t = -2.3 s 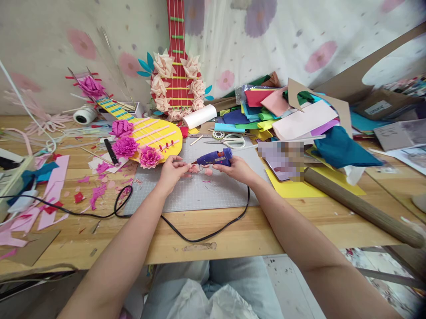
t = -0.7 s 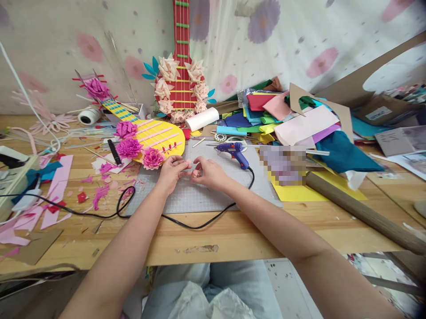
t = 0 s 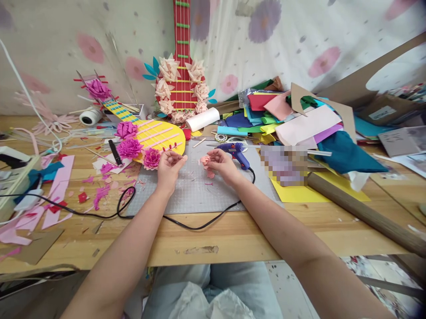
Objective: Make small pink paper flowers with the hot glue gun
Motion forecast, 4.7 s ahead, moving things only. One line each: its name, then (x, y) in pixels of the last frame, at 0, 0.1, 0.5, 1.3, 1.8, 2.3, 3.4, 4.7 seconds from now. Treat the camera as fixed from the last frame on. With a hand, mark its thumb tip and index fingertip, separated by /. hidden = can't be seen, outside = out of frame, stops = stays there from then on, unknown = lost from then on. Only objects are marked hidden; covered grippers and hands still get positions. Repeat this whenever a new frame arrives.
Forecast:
pink paper petal: (186, 158) (177, 154) (191, 157) (197, 162) hidden hidden hidden hidden
left hand: (186, 156)/(174, 154) (180, 154)/(168, 153) (195, 157)/(183, 155) (200, 167)/(190, 159) (195, 162)/(184, 157) (198, 166)/(199, 161) (197, 165)/(198, 161) (193, 173)/(199, 157)

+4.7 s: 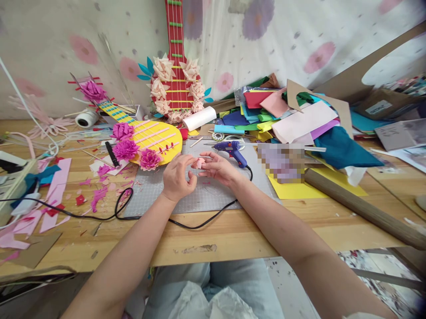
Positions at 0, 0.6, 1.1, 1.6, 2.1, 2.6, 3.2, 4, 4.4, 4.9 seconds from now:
small pink paper flower: (199, 162) (198, 162) (198, 163) (199, 163) (197, 165) (193, 165) (197, 164) (193, 167) (192, 166) (188, 163)
left hand: (190, 172)/(195, 156) (188, 172)/(189, 152) (190, 173)/(190, 154) (195, 165)/(184, 150) (196, 166)/(186, 151) (195, 164)/(184, 152) (196, 162)/(194, 149) (185, 161)/(183, 159) (191, 169)/(191, 162) (184, 169)/(188, 159)
right hand: (201, 166)/(202, 155) (201, 165)/(203, 155) (201, 166)/(202, 155) (198, 168)/(201, 157) (195, 170)/(197, 158) (217, 162)/(215, 155) (209, 171)/(212, 171) (207, 174)/(209, 166) (210, 171)/(210, 163) (191, 170)/(186, 160)

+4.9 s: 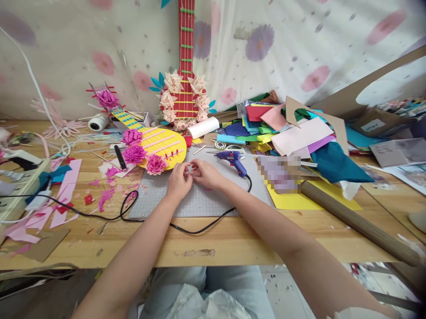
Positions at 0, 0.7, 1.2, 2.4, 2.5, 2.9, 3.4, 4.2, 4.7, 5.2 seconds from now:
blue hot glue gun: (232, 158) (232, 158) (232, 158) (232, 158) (232, 158) (232, 158) (232, 158) (216, 165) stops
pink paper petal: (209, 180) (209, 180) (209, 180) (209, 180) (208, 177) (202, 176) (193, 173) (190, 170) stops
left hand: (187, 174)/(191, 165) (164, 161)/(163, 157) (197, 176)/(199, 170) (198, 174)/(199, 170) (199, 174)/(200, 169) (204, 179)/(204, 171) (198, 171)/(190, 168) (185, 169)/(187, 166) stops
right hand: (194, 176)/(190, 166) (196, 166)/(189, 156) (209, 179)/(211, 173) (212, 176)/(213, 166) (210, 175)/(211, 164) (206, 179)/(200, 167) (228, 174)/(234, 173) (213, 170)/(215, 179) stops

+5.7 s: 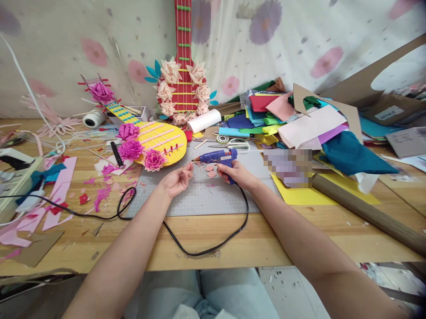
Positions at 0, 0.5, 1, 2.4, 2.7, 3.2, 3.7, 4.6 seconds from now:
blue hot glue gun: (220, 157) (220, 157) (231, 151) stops
left hand: (187, 166)/(189, 163) (187, 166)/(189, 163) (185, 164)/(187, 161) (188, 163)/(186, 161) (199, 164)/(190, 164) (199, 165)/(188, 163) (198, 164)/(188, 162) (194, 162)/(186, 159)
right hand: (216, 165)/(221, 172) (216, 165)/(221, 172) (223, 158)/(226, 165) (200, 162)/(196, 152) (204, 168)/(202, 157) stops

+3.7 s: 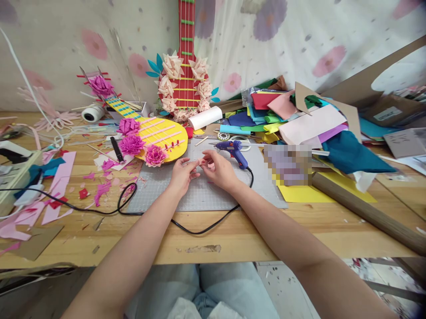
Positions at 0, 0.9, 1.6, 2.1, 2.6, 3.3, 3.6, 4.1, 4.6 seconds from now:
left hand: (198, 161)/(189, 159) (195, 159)/(187, 155) (203, 164)/(198, 155) (202, 166)/(198, 152) (189, 159)/(184, 150) (190, 168)/(185, 154) (189, 167)/(186, 154) (189, 167)/(186, 154) (205, 171)/(203, 157)
right hand: (203, 166)/(201, 155) (204, 165)/(204, 154) (204, 166)/(204, 154) (203, 167)/(203, 154) (203, 165)/(202, 153) (214, 166)/(208, 152) (218, 165)/(215, 154) (214, 170)/(217, 158) (211, 171)/(209, 150)

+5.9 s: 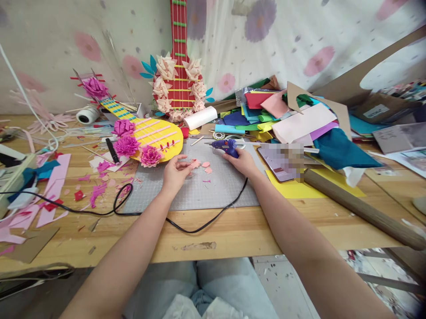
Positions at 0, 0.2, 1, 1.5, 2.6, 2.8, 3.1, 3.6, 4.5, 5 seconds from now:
blue hot glue gun: (228, 146) (232, 145) (217, 160) (218, 160) (230, 147) stops
left hand: (196, 165)/(188, 158) (195, 164)/(186, 158) (194, 163)/(185, 158) (194, 164)/(186, 158) (191, 161)/(183, 155) (189, 159)/(178, 153) (188, 159)/(177, 152) (188, 162)/(181, 152) (194, 166)/(195, 156) (192, 167)/(196, 157)
right hand: (222, 154)/(227, 155) (224, 155)/(226, 156) (212, 169)/(210, 165) (212, 168)/(209, 165) (222, 151)/(228, 154) (226, 160)/(236, 151) (207, 167)/(213, 158) (195, 168)/(196, 154) (197, 171)/(196, 154) (198, 170)/(196, 154)

